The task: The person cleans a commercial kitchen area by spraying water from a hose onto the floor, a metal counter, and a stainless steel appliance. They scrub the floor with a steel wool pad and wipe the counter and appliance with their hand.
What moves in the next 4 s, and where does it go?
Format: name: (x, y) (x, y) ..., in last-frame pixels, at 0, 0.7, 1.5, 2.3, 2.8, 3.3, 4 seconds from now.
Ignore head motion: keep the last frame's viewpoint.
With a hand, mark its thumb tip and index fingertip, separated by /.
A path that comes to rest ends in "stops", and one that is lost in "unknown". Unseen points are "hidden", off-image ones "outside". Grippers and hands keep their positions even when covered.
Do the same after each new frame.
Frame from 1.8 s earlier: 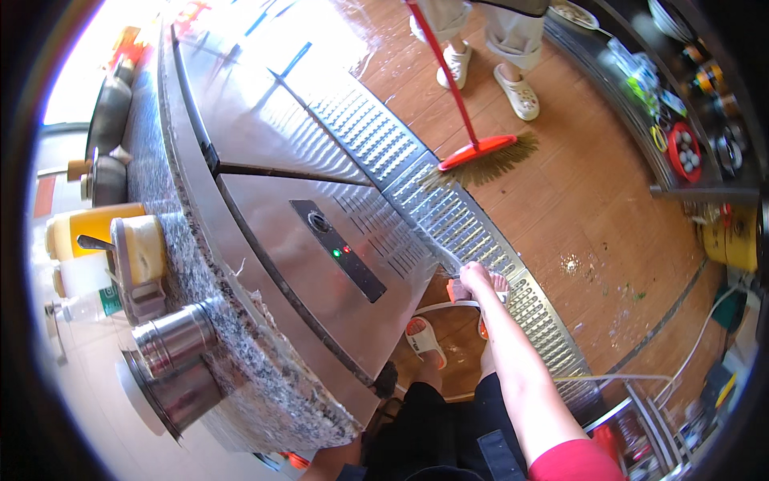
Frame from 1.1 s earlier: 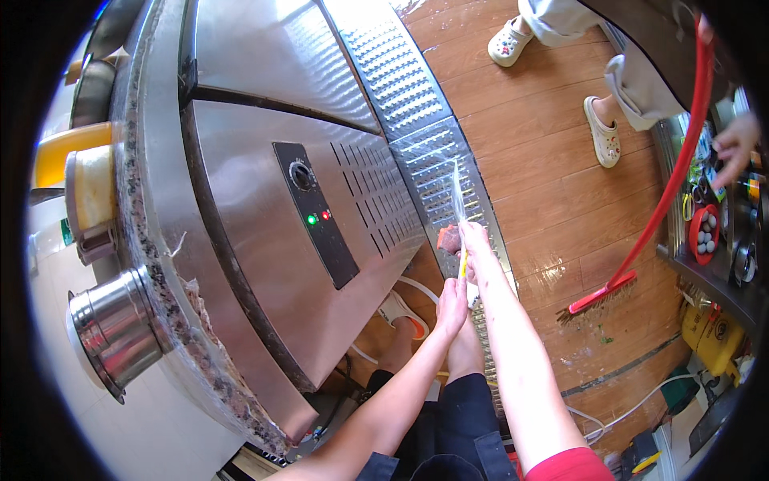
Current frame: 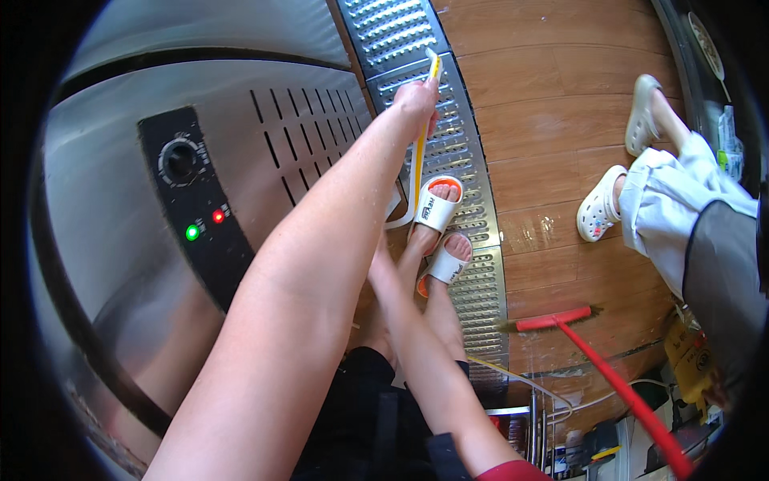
translucent hose with yellow stripe: (430, 84) (425, 57) (425, 29) (411, 39) (393, 16) (344, 28) hidden
steel wool with orange scrub pad: (427, 220) (337, 165) hidden (370, 196) (248, 187) (167, 77) hidden
left hand: (435, 78)/(437, 99) (426, 61)/(436, 77) (430, 40)/(445, 54) (421, 50)/(439, 62) (406, 28)/(426, 37) (347, 38)/(369, 45) unknown
right hand: (356, 205)/(356, 191) (302, 220)/(306, 186) (359, 108)/(364, 100) (369, 226)/(368, 209) (256, 212)/(244, 183) (382, 179)/(383, 178) unknown

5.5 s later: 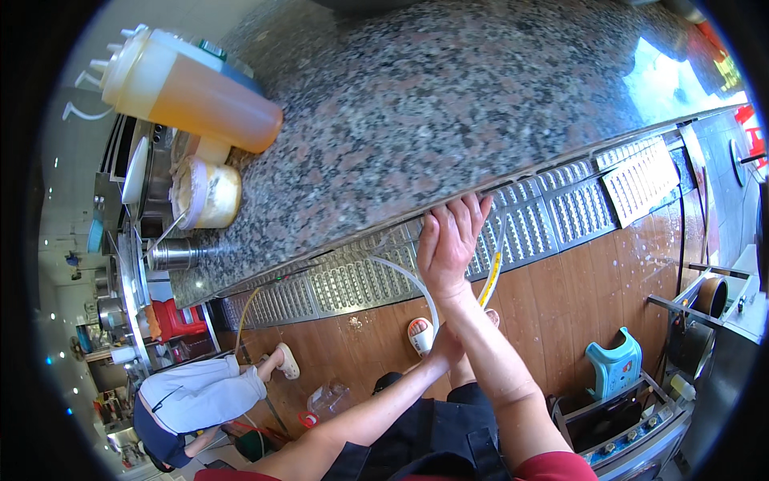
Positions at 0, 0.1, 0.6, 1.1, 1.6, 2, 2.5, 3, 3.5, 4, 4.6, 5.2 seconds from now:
translucent hose with yellow stripe: (489, 285) (481, 288) (448, 292) (454, 305) (470, 291) (514, 264) (588, 235) (660, 210) (692, 154) (715, 137) (715, 137) (689, 145)
steel wool with orange scrub pad: hidden hidden hidden (422, 232) (478, 209) (520, 199) (597, 167) (665, 133) (711, 122) (722, 115) (730, 110) (697, 124)
left hand: (477, 326)/(475, 319) (471, 330)/(470, 322) (440, 327)/(450, 324) (451, 338)/(457, 334) (462, 331)/(467, 328) (508, 305)/(507, 306) (590, 269)/(578, 262) (660, 242)/(650, 238) (697, 169)/(684, 169) (729, 161)/(715, 161) (725, 150)/(714, 150) (707, 163)/(691, 161)
right hand: (424, 216)/(430, 197) (401, 230)/(406, 213) (528, 178)/(543, 153) (425, 246)/(395, 248) (476, 200)/(494, 180) (510, 204)/(518, 204) (588, 170)/(599, 168) (655, 138)/(662, 135) (705, 124)/(711, 121) (700, 117)/(702, 116) (726, 110)/(729, 108) (692, 123)/(697, 125)

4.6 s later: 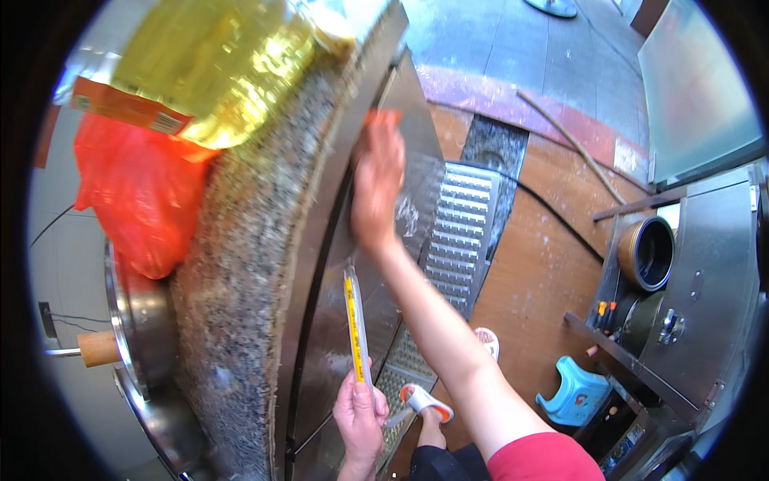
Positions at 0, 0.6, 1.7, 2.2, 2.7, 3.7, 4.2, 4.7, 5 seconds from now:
translucent hose with yellow stripe: (357, 331) (355, 360) (344, 445) (346, 471) outside (350, 467) (351, 451) (353, 440) (341, 455)
steel wool with orange scrub pad: (379, 126) (401, 181) (315, 344) (312, 421) (300, 445) (303, 419) (320, 412) (336, 404) (345, 400)
left hand: (358, 383)/(367, 361) (367, 398)/(368, 382) (347, 474)/(345, 457) outside/(350, 478) outside outside (355, 473)/(373, 480) (359, 464)/(375, 472) (345, 478)/outside
right hand: (366, 165)/(375, 127) (389, 205)/(403, 181) (311, 381)/(296, 371) (304, 441)/(298, 437) (306, 443)/(300, 435) (323, 424)/(318, 420) (352, 381)/(351, 383) (382, 349)/(382, 343) (340, 412)/(346, 391)

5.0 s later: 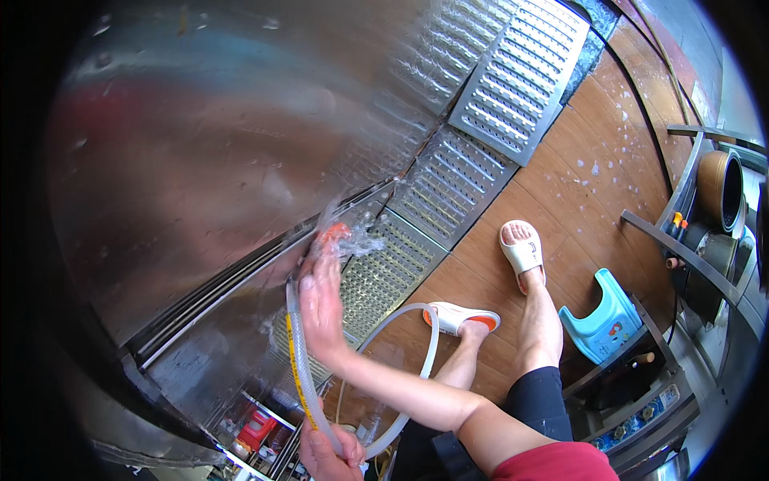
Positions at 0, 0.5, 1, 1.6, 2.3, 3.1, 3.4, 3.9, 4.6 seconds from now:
translucent hose with yellow stripe: (300, 367) (318, 360) (260, 398) (307, 321) (414, 190) (388, 191) (438, 111) (425, 122) (387, 208)
steel wool with orange scrub pad: (329, 234) (365, 208) (308, 264) outside hidden (414, 151) (514, 1) hidden (191, 240)
left hand: (306, 425)/(343, 431) (319, 412)/(358, 438) (291, 472)/(315, 451) (349, 467)/(357, 407) (444, 381)/(415, 294) (391, 261)/(388, 238) (432, 163)/(426, 142) (424, 172)/(413, 150) (393, 243)/(384, 223)
right hand: (313, 261)/(334, 215) (367, 207)/(363, 195) (293, 309)/(300, 266) (253, 19)/outside unknown

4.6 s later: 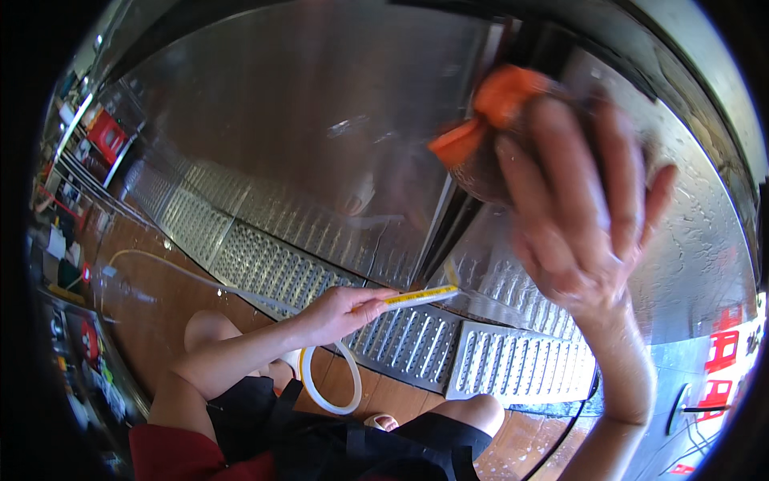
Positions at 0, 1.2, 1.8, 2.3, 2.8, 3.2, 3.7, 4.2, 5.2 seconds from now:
translucent hose with yellow stripe: (415, 297) (357, 319) (366, 324) (350, 322) (345, 330) (352, 332) (368, 330) (371, 325) (337, 332)
steel wool with orange scrub pad: (499, 132) (452, 284) (569, 123) (446, 246) (418, 291) (412, 291) (511, 329) (528, 329) (407, 294)
left hand: (381, 311)/(395, 296) (342, 331)/(349, 321) (355, 332)/(364, 329) (340, 331)/(349, 325) (327, 342)/(332, 330) (329, 340)/(333, 331) (339, 333)/(349, 328) (346, 326)/(352, 322) (314, 333)/(318, 328)
right hand: (543, 192)/(538, 144) (463, 287)/(463, 286) (555, 149)/(592, 141) (446, 241)/(473, 233) (410, 289)/(422, 282) (420, 289)/(423, 279) (523, 326)/(524, 322) (538, 328)/(538, 320) (406, 300)/(414, 292)

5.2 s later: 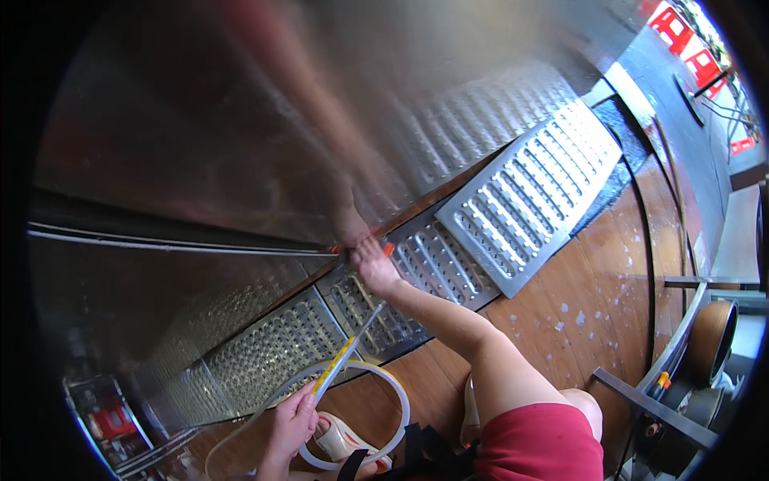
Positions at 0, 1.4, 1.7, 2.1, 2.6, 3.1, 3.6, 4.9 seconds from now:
translucent hose with yellow stripe: (333, 367) (324, 362) (314, 376) (326, 401) (330, 383) (367, 337) (447, 250) (518, 249)
steel wool with orange scrub pad: (364, 250) (475, 170) (337, 316) (310, 291) (391, 266) (432, 227) (473, 199) (539, 188)
left hand: (312, 396)/(317, 382) (302, 392)/(308, 377) (294, 409)/(299, 394) (307, 428)/(312, 412) (308, 416)/(312, 399) (343, 376)/(348, 356) (441, 279)/(437, 269) (504, 270)/(503, 253)
right hand: (369, 256)/(367, 240) (434, 168)/(449, 156) (356, 321)/(334, 306) (311, 297)/(311, 292) (402, 298)/(391, 275) (429, 253)/(414, 242) (496, 215)/(493, 190) (546, 199)/(546, 189)

